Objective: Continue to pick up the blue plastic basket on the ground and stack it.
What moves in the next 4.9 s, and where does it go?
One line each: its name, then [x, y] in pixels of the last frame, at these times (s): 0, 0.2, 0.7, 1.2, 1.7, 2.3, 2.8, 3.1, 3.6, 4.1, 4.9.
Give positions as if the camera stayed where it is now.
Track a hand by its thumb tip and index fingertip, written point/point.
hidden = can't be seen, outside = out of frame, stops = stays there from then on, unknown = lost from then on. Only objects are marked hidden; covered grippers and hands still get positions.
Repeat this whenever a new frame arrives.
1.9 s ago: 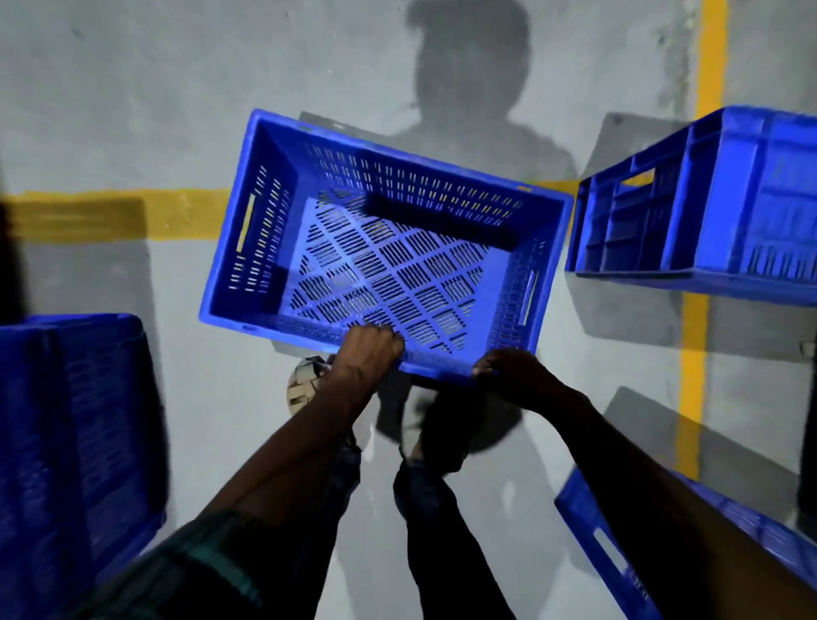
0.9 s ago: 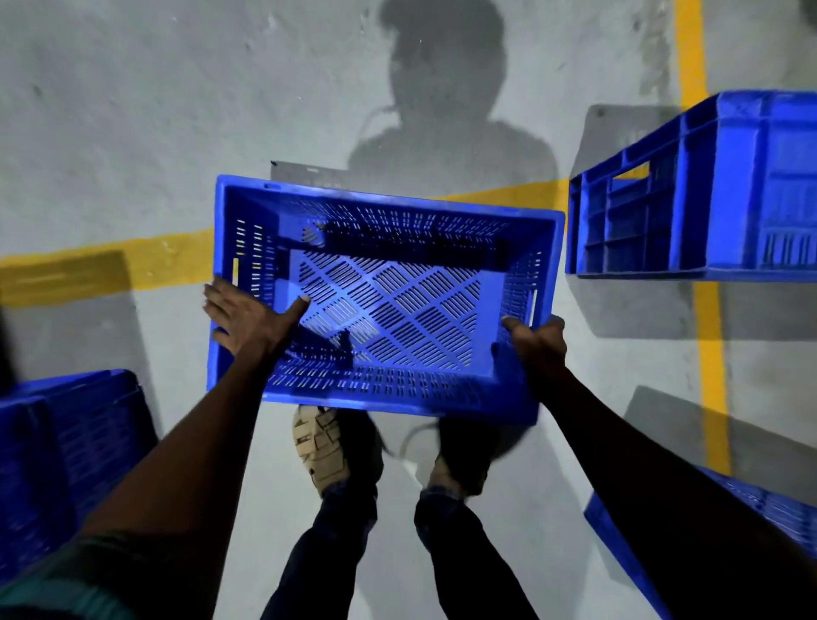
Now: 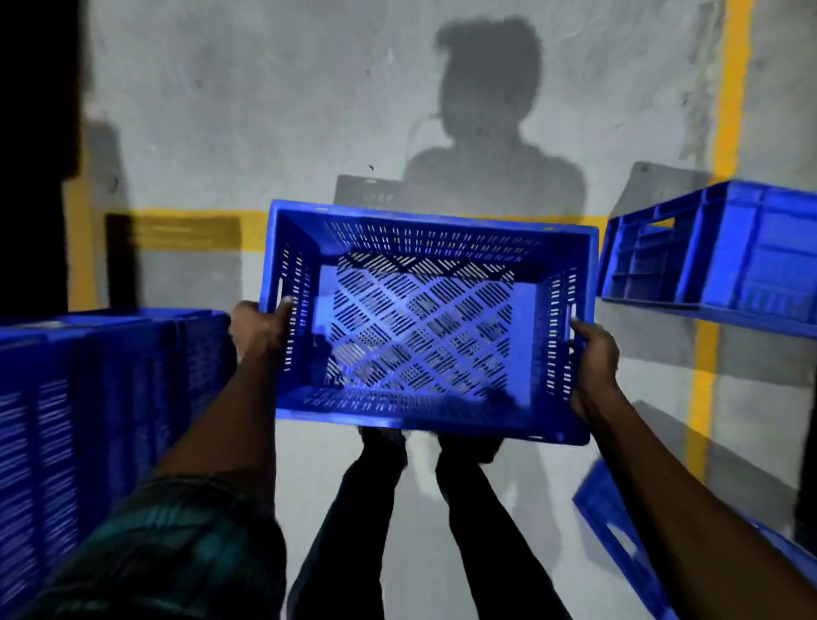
blue plastic basket: [428, 322] [412, 341] [279, 427] outside outside outside outside outside outside outside outside
left hand: [291, 297]/[265, 315] [209, 326]/[201, 354] outside unknown
right hand: [568, 321]/[560, 325] [588, 343]/[595, 333] outside unknown

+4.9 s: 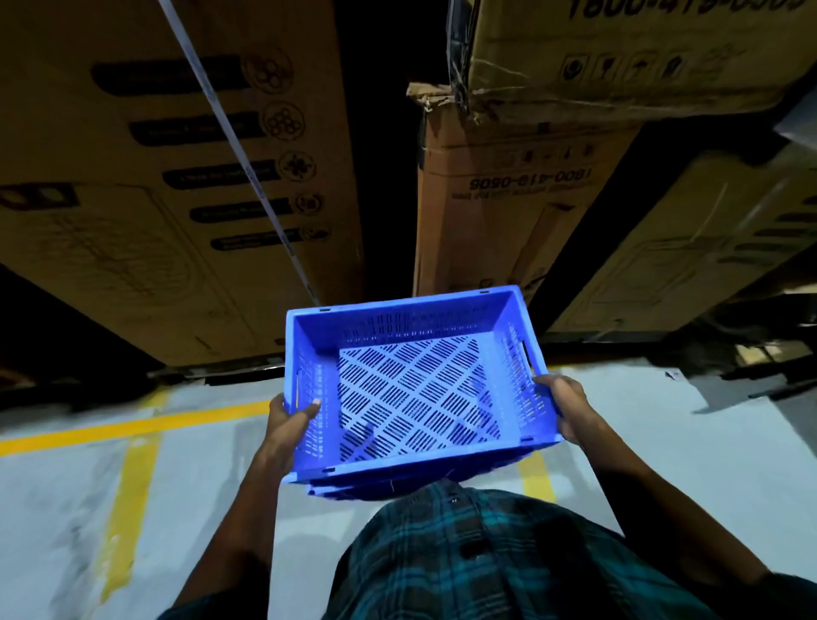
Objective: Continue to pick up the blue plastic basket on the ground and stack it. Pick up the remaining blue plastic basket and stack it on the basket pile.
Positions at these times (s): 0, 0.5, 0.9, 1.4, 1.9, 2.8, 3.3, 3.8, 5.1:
blue plastic basket: [414, 391] [415, 395] [412, 391] [414, 387] [407, 392] [405, 390] [395, 391] [395, 391] hidden
left hand: [320, 402]/[299, 397] [329, 433]/[295, 418] [332, 436]/[287, 433] [303, 466]/[309, 467] [279, 477]/[297, 470] [306, 471]/[295, 478] [403, 520]/[385, 469] outside unknown
right hand: [530, 384]/[534, 388] [523, 415]/[551, 398] [522, 419]/[546, 401] [430, 460]/[451, 434] [446, 454]/[462, 433] [454, 451]/[454, 427] [527, 583]/[542, 552] outside unknown

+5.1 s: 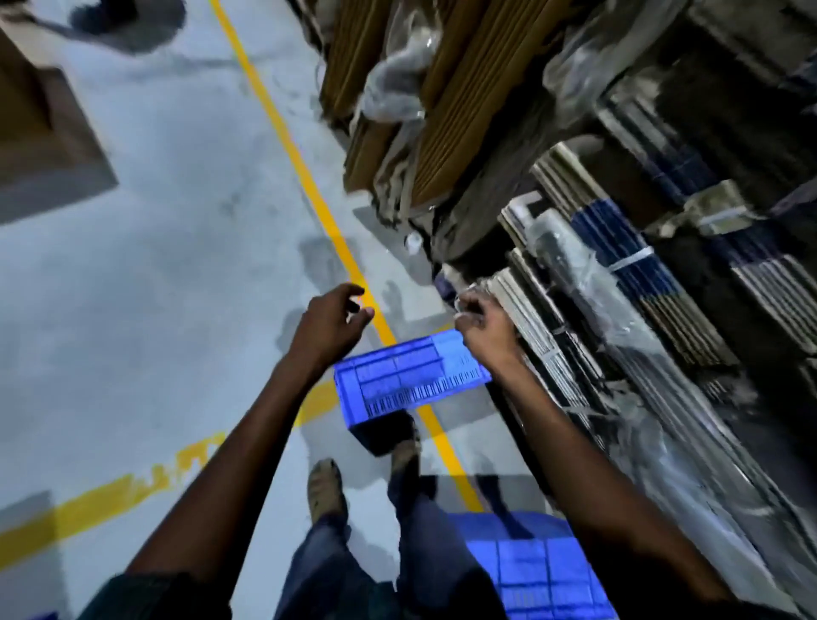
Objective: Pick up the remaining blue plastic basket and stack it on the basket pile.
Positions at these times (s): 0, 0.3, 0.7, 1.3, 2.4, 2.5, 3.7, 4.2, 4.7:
blue plastic basket: [412, 380] [412, 380] [412, 380] [424, 383] [375, 426] [374, 433] [365, 450] [323, 472] [236, 591]
left hand: [374, 309]/[364, 295] [371, 312]/[361, 304] [376, 342]/[363, 329] [368, 382]/[364, 377] [323, 498]/[327, 477] [323, 499]/[327, 484] [311, 451]/[281, 468] [242, 499]/[214, 536] outside
right hand: [462, 323]/[459, 306] [443, 315]/[440, 304] [419, 335]/[420, 324] [417, 370]/[420, 354] [390, 491]/[392, 478] [383, 485]/[386, 477] [422, 432]/[444, 433] [385, 437]/[408, 426] [319, 499]/[347, 467]

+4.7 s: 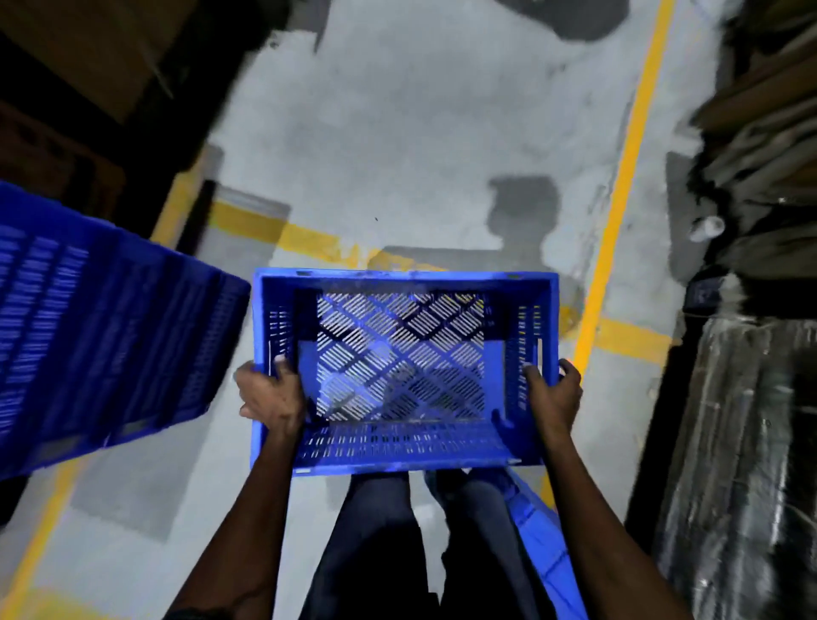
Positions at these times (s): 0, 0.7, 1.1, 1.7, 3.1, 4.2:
blue plastic basket: [406, 368] [257, 489] [11, 497] outside outside outside
left hand: [281, 357]/[262, 370] [12, 603]/outside outside outside outside outside
right hand: [523, 363]/[554, 362] [454, 383]/[514, 308] [234, 308]/[309, 217] outside outside outside

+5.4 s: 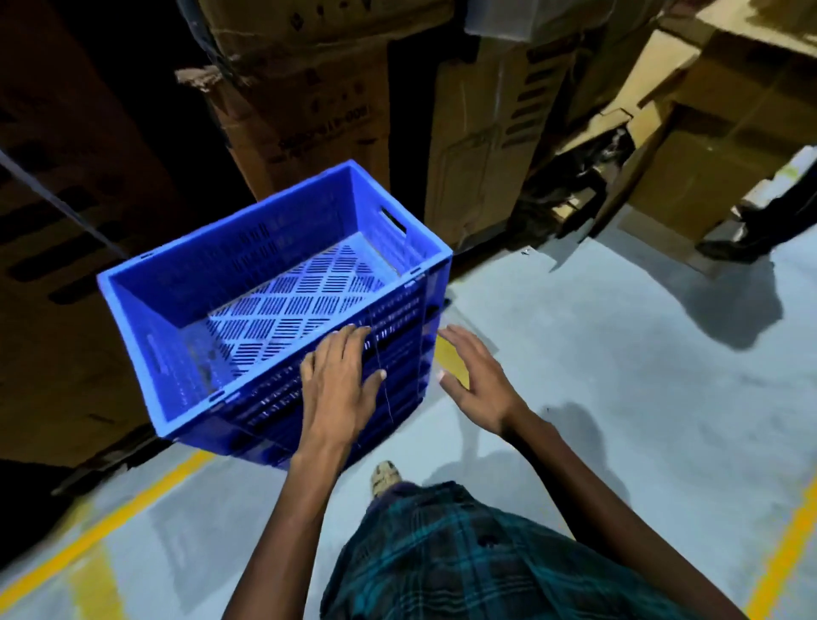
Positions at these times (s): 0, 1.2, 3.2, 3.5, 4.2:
left hand: [381, 371]/[363, 329] outside outside outside outside
right hand: [440, 370]/[440, 331] outside outside outside outside

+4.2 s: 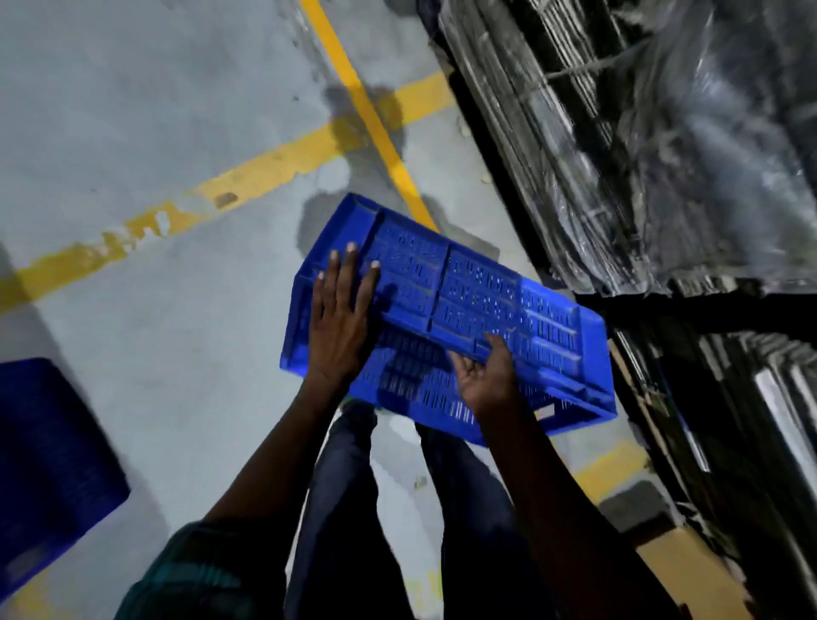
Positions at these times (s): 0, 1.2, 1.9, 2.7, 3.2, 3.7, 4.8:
blue plastic basket: [447, 326] outside outside hidden hidden hidden hidden
right hand: [481, 333]/[477, 334] [425, 297]/[414, 342] outside/[21, 338] unknown

